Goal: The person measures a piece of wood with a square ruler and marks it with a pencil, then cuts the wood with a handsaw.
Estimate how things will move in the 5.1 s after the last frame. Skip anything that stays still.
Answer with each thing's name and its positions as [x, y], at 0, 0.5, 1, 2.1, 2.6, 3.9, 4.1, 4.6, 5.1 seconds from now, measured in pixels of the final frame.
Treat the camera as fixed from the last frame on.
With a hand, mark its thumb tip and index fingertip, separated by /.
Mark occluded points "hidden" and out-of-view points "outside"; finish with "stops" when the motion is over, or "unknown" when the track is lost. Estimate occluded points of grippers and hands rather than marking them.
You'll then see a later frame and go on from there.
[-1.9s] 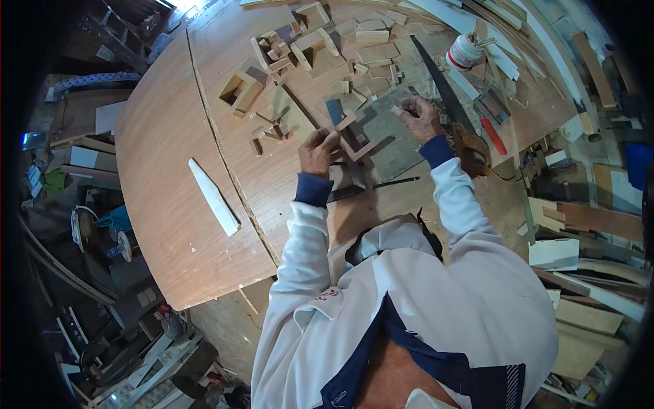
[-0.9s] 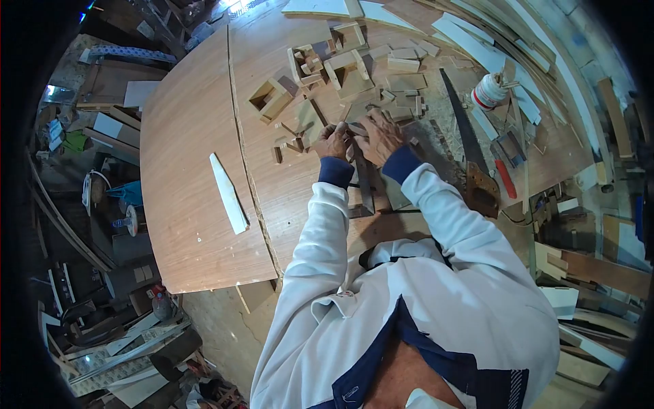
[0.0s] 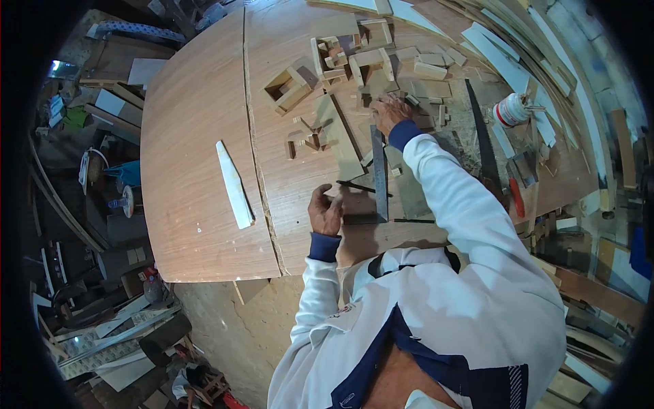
long plywood strip: [533, 164] [533, 164] [533, 164] [533, 164] [532, 144] [402, 217] [394, 201] [339, 166] [189, 150]
left hand: [341, 196]/[332, 185] [332, 212]/[323, 201] [346, 206]/[344, 189] [503, 215]/[501, 190] [494, 190]/[491, 186] [309, 211]/[310, 200] [310, 213]/[307, 200] [314, 214]/[312, 206] [241, 170]/[239, 160]
right hand: [376, 113]/[374, 108] [374, 112]/[370, 106] [389, 141]/[391, 136] [515, 176]/[502, 187] [532, 198]/[539, 191] [471, 241]/[471, 223] [466, 223]/[462, 207] [351, 206]/[311, 202] [400, 186]/[400, 183]

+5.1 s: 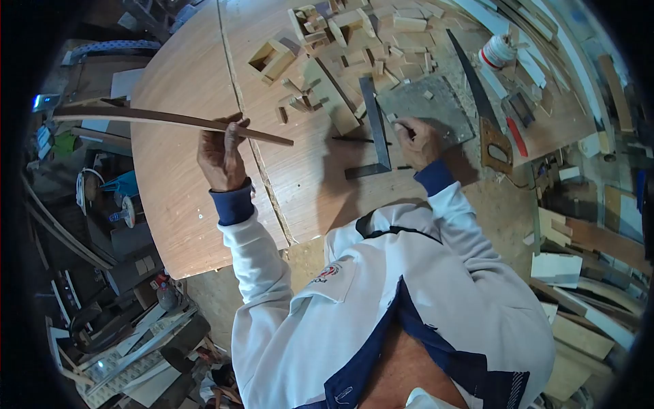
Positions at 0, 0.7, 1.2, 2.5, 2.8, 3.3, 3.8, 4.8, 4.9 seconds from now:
long plywood strip: [179, 120] [176, 92] [181, 74] [230, 111] [250, 110] [219, 122] [193, 89] [205, 56] [208, 51]
dark green pencil: [406, 167] [418, 170] [410, 172] [371, 82] [392, 86] [369, 97] [347, 111] [359, 98] [360, 98]
left hand: [233, 126]/[230, 118] [235, 98]/[229, 92] [236, 78]/[228, 77] [236, 103]/[241, 101] [250, 104]/[253, 103] [281, 105]/[270, 103] [282, 105]/[275, 98] [258, 83]/[255, 78] [259, 82]/[256, 77]
right hand: [397, 127]/[397, 125] [414, 177]/[410, 171] [412, 183]/[414, 173] [348, 82]/[345, 93] [369, 80]/[362, 93] [349, 94]/[348, 105] [328, 111]/[330, 122] [363, 84]/[357, 100] [365, 85]/[359, 100]

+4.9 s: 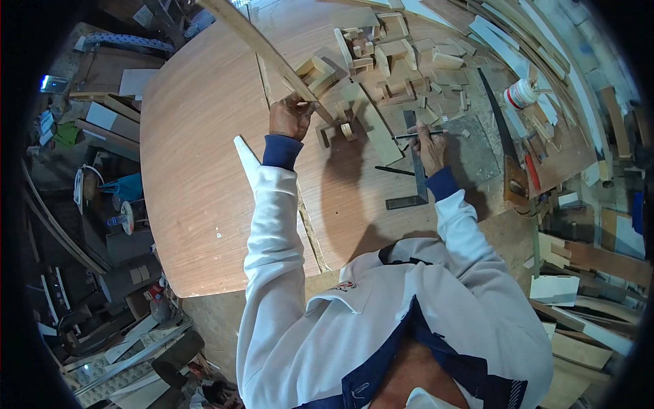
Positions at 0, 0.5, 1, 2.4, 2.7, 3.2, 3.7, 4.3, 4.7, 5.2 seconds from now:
long plywood strip: [271, 56] [282, 57] [289, 54] [295, 55] [293, 53] [290, 52] [288, 55] [283, 61] [226, 153] [351, 190]
dark green pencil: [419, 134] [422, 135] [419, 137] [390, 102] [365, 101] [344, 105] [341, 106] [357, 103] [406, 132] [463, 166]
left hand: [312, 101]/[309, 95] [318, 108]/[319, 98] [322, 105]/[322, 97] [321, 104]/[324, 93] [322, 104]/[325, 93] [321, 97]/[326, 91] [313, 95]/[324, 94] [314, 101]/[318, 94] [292, 145]/[286, 136] [393, 187]/[392, 178]
right hand: [421, 122]/[410, 134] [422, 123]/[411, 135] [421, 124]/[410, 136] [385, 92]/[378, 99] [372, 98]/[371, 97] [356, 109]/[351, 107] [351, 111]/[347, 109] [363, 106]/[358, 103] [393, 133]/[399, 144] [454, 163]/[445, 170]

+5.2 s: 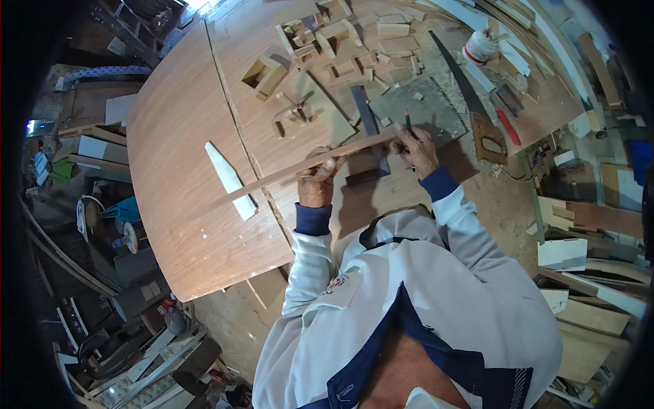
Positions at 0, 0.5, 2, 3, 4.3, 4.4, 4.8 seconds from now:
long plywood strip: [291, 171] [395, 159] [330, 202] [382, 148] [386, 147] [386, 145] [379, 148]
dark green pencil: [409, 127] [482, 115] [347, 99] [490, 118] [447, 106] [441, 107] [437, 117]
left hand: [332, 160]/[330, 152] [426, 150]/[428, 132] [334, 204]/[330, 203] [402, 138]/[397, 134] [378, 139]/[365, 141] [377, 139]/[360, 143] [373, 142]/[364, 143]
right hand: [397, 125]/[391, 134] [472, 116]/[466, 127] [352, 106]/[352, 96] [481, 111]/[472, 103] [439, 100]/[432, 94] [437, 107]/[429, 99] [436, 114]/[425, 112]

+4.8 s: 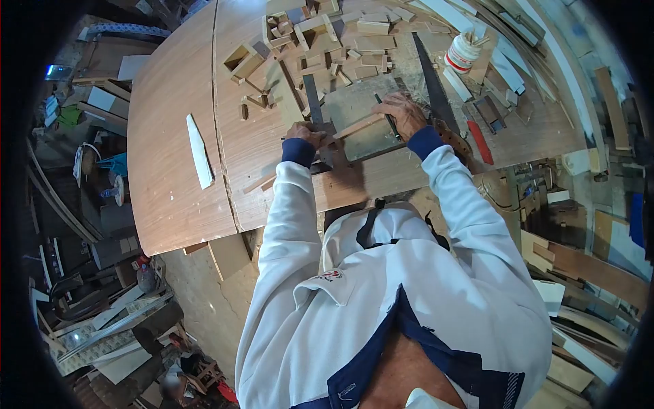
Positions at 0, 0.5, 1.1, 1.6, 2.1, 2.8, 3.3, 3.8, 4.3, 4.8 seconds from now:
long plywood strip: [327, 141] [328, 131] [329, 136] [328, 139] [322, 141] [339, 166] [338, 133] [331, 137] [352, 132] [386, 119]
metal try square: [316, 110] [307, 99] [313, 100] [311, 107] [296, 106] [273, 101] [313, 98] [374, 97] [417, 94] [376, 91]
dark green pencil: [388, 118] [391, 120] [390, 125] [389, 128] [393, 126] [410, 141] [415, 115] [433, 159] [459, 158] [442, 154]
left hand: [324, 135]/[316, 135] [313, 112]/[308, 116] [311, 123]/[310, 121] [307, 130]/[306, 122] [291, 125]/[289, 122] [272, 118]/[272, 114] [324, 102]/[324, 105] [383, 112]/[377, 120] [377, 122]/[373, 106] [401, 125]/[399, 125]
right hand: [387, 114]/[375, 110] [391, 118]/[379, 112] [391, 120]/[377, 115] [392, 126]/[377, 120] [393, 124]/[381, 118] [408, 134]/[397, 132] [408, 108]/[402, 103] [415, 138]/[411, 138] [447, 140]/[441, 138] [425, 131]/[423, 131]

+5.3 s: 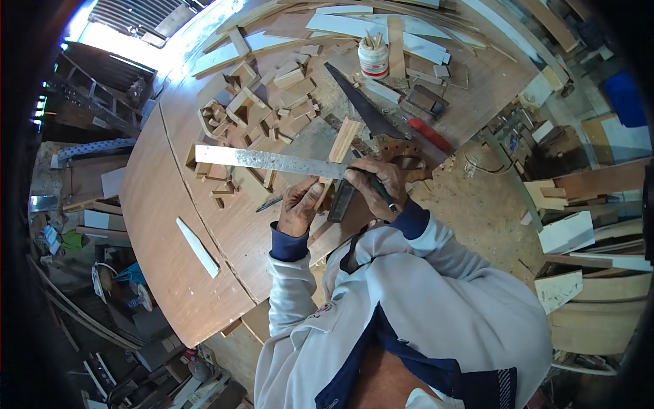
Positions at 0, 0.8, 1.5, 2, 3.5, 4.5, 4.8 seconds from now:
long plywood strip: [327, 179] [334, 176] [340, 178] [346, 173] [337, 175] [332, 174] [326, 178]
metal try square: [281, 164] [290, 146] [287, 157] [292, 145] [300, 135] [293, 142] [286, 156]
dark green pencil: [378, 187] [381, 184] [387, 186] [395, 184] [405, 177] [386, 173] [383, 173]
left hand: [319, 183]/[332, 182] [335, 178]/[343, 176] [343, 174]/[349, 179] [353, 166]/[361, 171] [349, 165]/[350, 165] [340, 163]/[343, 168] [341, 167]/[342, 171]
right hand: [351, 172]/[351, 168] [349, 171]/[353, 167] [354, 172]/[359, 167] [363, 167]/[364, 160] [382, 160]/[379, 161] [363, 165]/[360, 165] [356, 167]/[355, 165]

